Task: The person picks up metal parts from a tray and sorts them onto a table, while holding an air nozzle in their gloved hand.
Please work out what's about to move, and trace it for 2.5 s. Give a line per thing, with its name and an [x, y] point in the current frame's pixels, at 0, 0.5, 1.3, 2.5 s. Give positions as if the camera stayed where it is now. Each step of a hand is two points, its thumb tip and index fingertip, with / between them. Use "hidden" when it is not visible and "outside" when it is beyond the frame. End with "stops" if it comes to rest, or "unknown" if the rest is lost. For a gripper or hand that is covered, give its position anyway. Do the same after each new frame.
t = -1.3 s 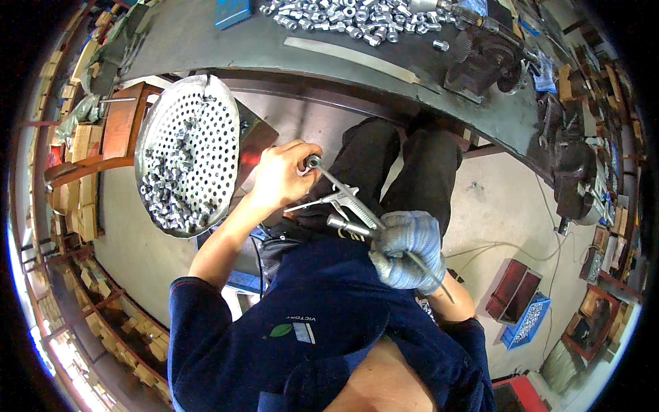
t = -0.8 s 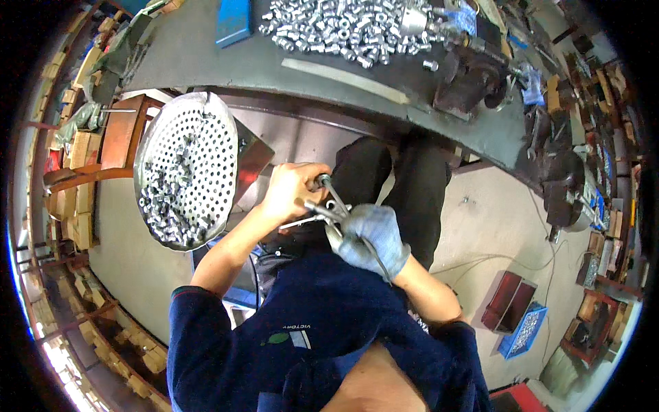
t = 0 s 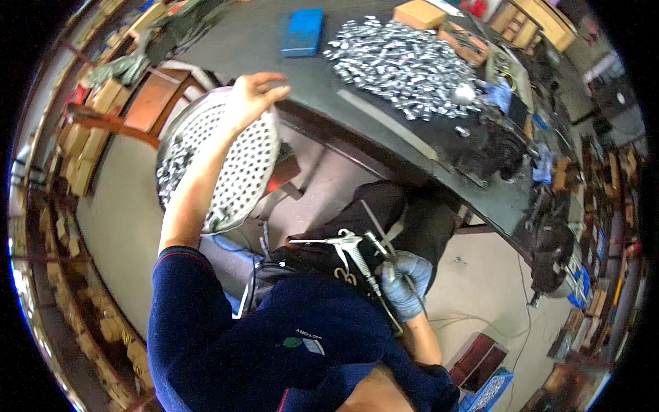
small silver metal fitting: hidden hidden [312, 217] [348, 224]
thin file and metal rod tool bunch: [391, 253] [382, 250] [379, 256] [374, 247]
left hand: [284, 91]/[284, 79] [218, 156]/[210, 151] [306, 203]/[314, 199] [346, 231]/[354, 216]
right hand: [378, 266]/[387, 273] [373, 262]/[382, 272] [358, 268]/[379, 276] [384, 240]/[379, 266]

